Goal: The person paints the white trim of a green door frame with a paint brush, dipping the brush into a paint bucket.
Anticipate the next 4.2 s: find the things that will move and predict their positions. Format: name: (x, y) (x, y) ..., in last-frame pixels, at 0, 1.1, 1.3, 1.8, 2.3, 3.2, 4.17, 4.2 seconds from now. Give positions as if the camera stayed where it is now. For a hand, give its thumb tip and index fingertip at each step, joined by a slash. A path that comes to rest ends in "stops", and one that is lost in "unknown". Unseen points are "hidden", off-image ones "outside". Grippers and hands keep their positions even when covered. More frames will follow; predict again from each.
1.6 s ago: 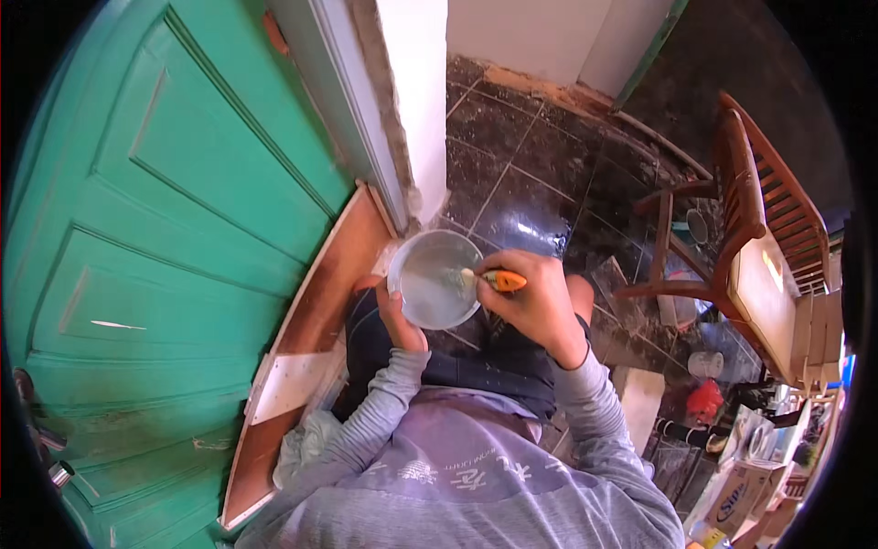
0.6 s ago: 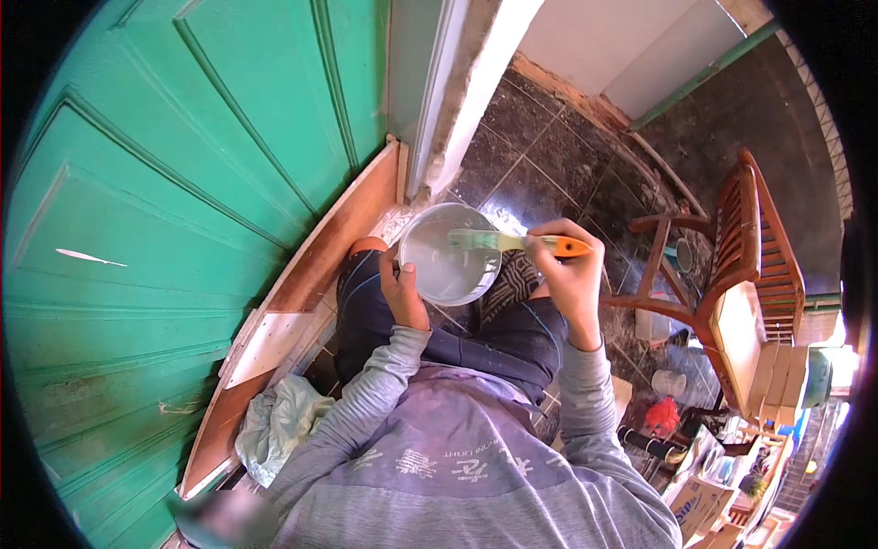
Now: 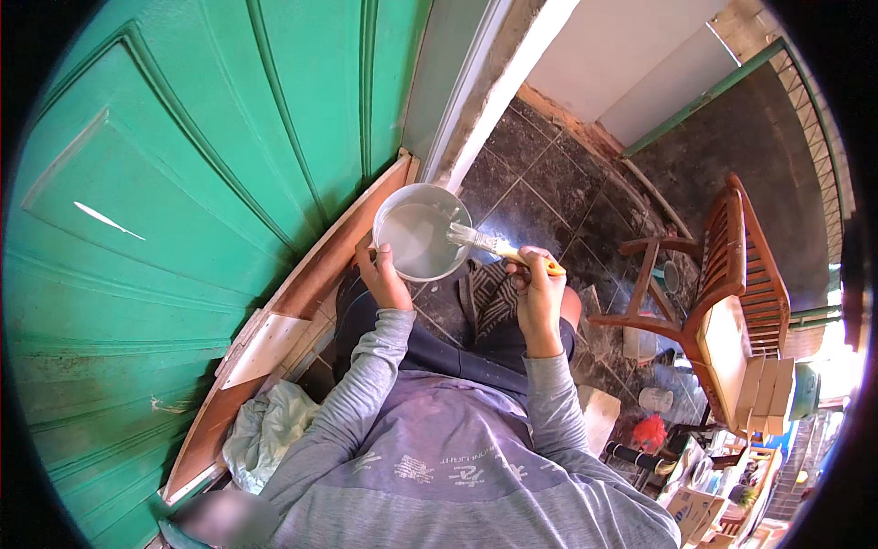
translucent plastic paint bucket: (421, 233) (409, 234) (408, 233) (419, 218) (420, 229) (406, 260) (404, 253) (404, 253)
orange-handled paint brush: (505, 251) (489, 247) (490, 246) (508, 202) (498, 219) (474, 241) stops
left hand: (380, 244)/(380, 236) (371, 248)/(368, 239) (370, 248)/(366, 238) (372, 222)/(373, 212) (379, 231)/(385, 226) (375, 267)/(371, 256) (373, 259)/(370, 248) (373, 259)/(371, 248)
right hand: (530, 249)/(524, 252) (500, 241)/(500, 242) (500, 243)/(501, 245) (515, 200)/(517, 198) (507, 214)/(508, 214) (477, 238)/(479, 238) (481, 232)/(483, 231) (481, 232)/(483, 231)

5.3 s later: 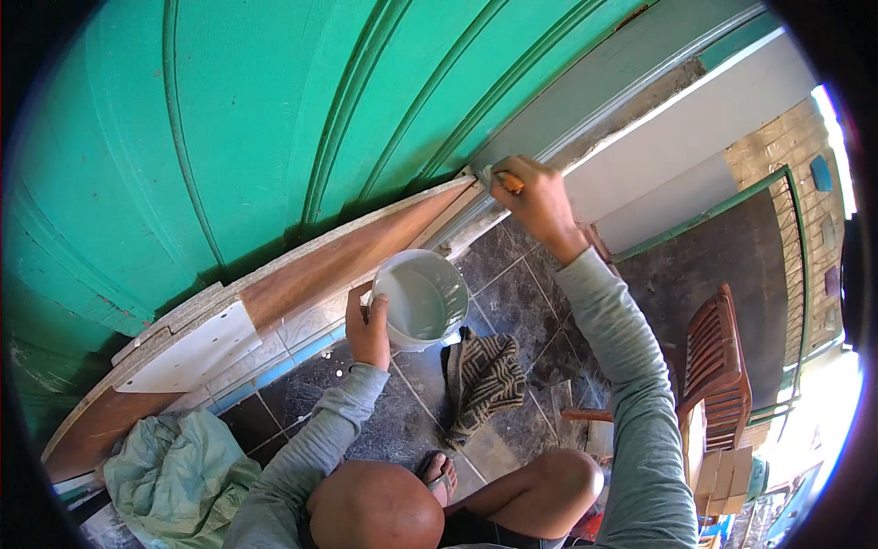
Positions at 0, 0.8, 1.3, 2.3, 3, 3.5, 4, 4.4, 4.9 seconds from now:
translucent plastic paint bucket: (418, 299) (430, 305) (436, 308) (439, 312) (439, 314) (440, 314) (445, 319) stops
orange-handled paint brush: (499, 178) (516, 169) (556, 127) (626, 74) (699, 18) (614, 73) (673, 78) (621, 83) (629, 75)
left hand: (380, 296)/(377, 286) (391, 301)/(386, 288) (395, 303)/(392, 291) (401, 307)/(398, 295) (400, 308)/(398, 295) (400, 309)/(397, 295) (405, 316)/(402, 300) stops
right hand: (494, 182)/(501, 172) (515, 176)/(518, 167) (560, 167)/(547, 153) (624, 80)/(627, 66) (694, 19)/(698, 12) (606, 85)/(601, 70) (668, 80)/(670, 67) (618, 87)/(623, 76) (622, 79)/(626, 69)

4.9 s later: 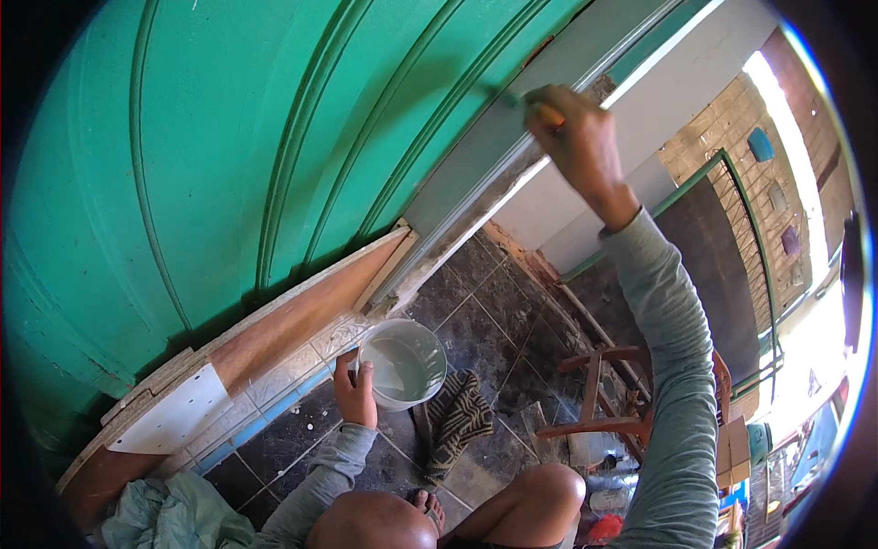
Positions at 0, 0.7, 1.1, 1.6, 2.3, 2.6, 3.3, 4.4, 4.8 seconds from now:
orange-handled paint brush: (534, 108) (520, 120) (439, 201) (433, 217) (431, 243) (512, 174) (526, 159) (556, 98) (516, 107)
right hand: (527, 114)/(530, 102) (513, 124)/(520, 118) (437, 209)/(439, 201) (431, 225)/(435, 217) (432, 246)/(433, 240) (508, 179)/(511, 170) (533, 164)/(530, 157) (547, 101)/(551, 93) (516, 108)/(521, 103)

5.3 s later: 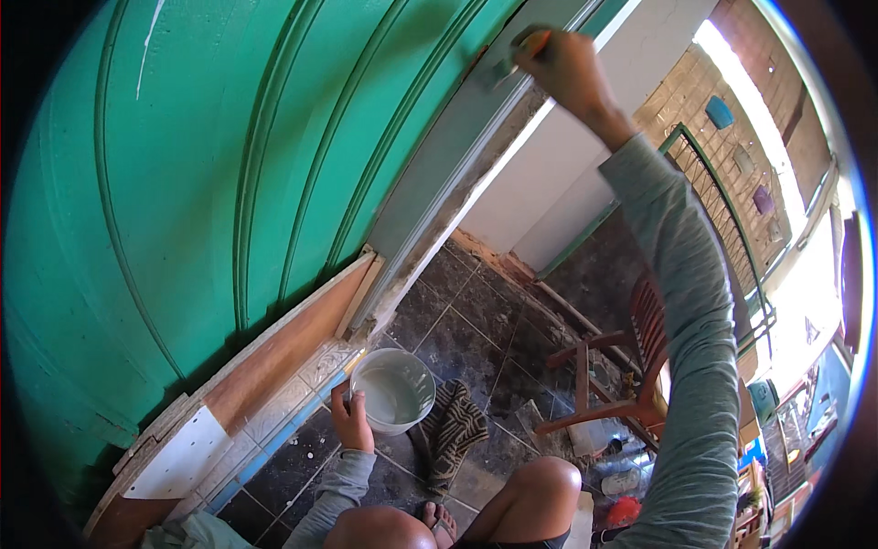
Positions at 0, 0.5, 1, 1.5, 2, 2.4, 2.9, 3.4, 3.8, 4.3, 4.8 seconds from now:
orange-handled paint brush: (521, 54) (446, 151) (553, 69) (636, 36) (460, 201) (569, 87) (468, 165) (464, 191) (492, 141) (478, 117) (511, 104)
right hand: (517, 55)/(527, 54) (448, 170)/(443, 164) (557, 83)/(550, 77) (614, 14)/(612, 9) (467, 205)/(465, 197) (562, 101)/(563, 97) (467, 169)/(469, 162) (463, 199)/(461, 186) (487, 146)/(487, 136) (481, 105)/(485, 104) (502, 108)/(505, 101)

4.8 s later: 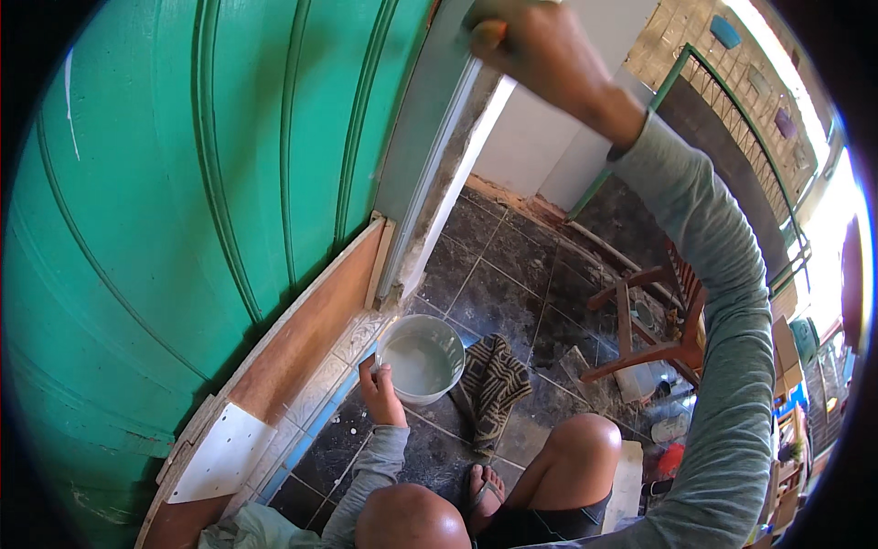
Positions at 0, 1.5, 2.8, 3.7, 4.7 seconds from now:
translucent plastic paint bucket: (420, 358) (414, 365) (396, 357) (396, 357) (387, 348)
orange-handled paint brush: (481, 34) (456, 342) (471, 323) (467, 323) (474, 321)
left hand: (381, 367)/(376, 355) (377, 372)/(373, 362) (359, 371)/(347, 355) (360, 371)/(352, 354) (347, 364)/(340, 350)
right hand: (472, 41)/(475, 34) (460, 346)/(457, 335) (485, 311)/(482, 311) (485, 311)/(477, 311) (492, 312)/(488, 312)

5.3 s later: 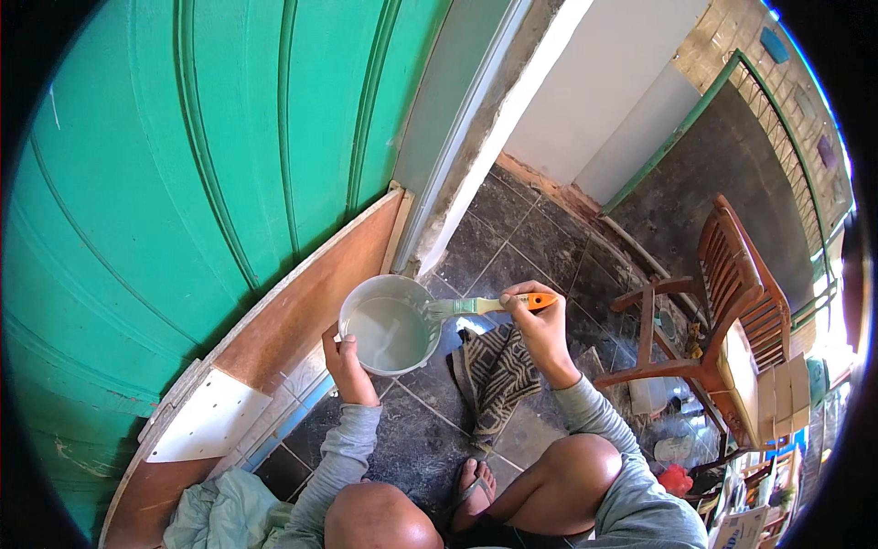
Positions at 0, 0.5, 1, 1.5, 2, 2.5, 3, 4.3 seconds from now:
orange-handled paint brush: (490, 305) (489, 300) (494, 294) (492, 215) (476, 164) (497, 125) (502, 120) (534, 36)
right hand: (507, 299)/(503, 296) (505, 293)/(502, 291) (513, 286)/(509, 286) (500, 213)/(501, 211) (468, 175)/(482, 175) (500, 134)/(502, 130) (500, 129)/(503, 125) (536, 48)/(540, 39)

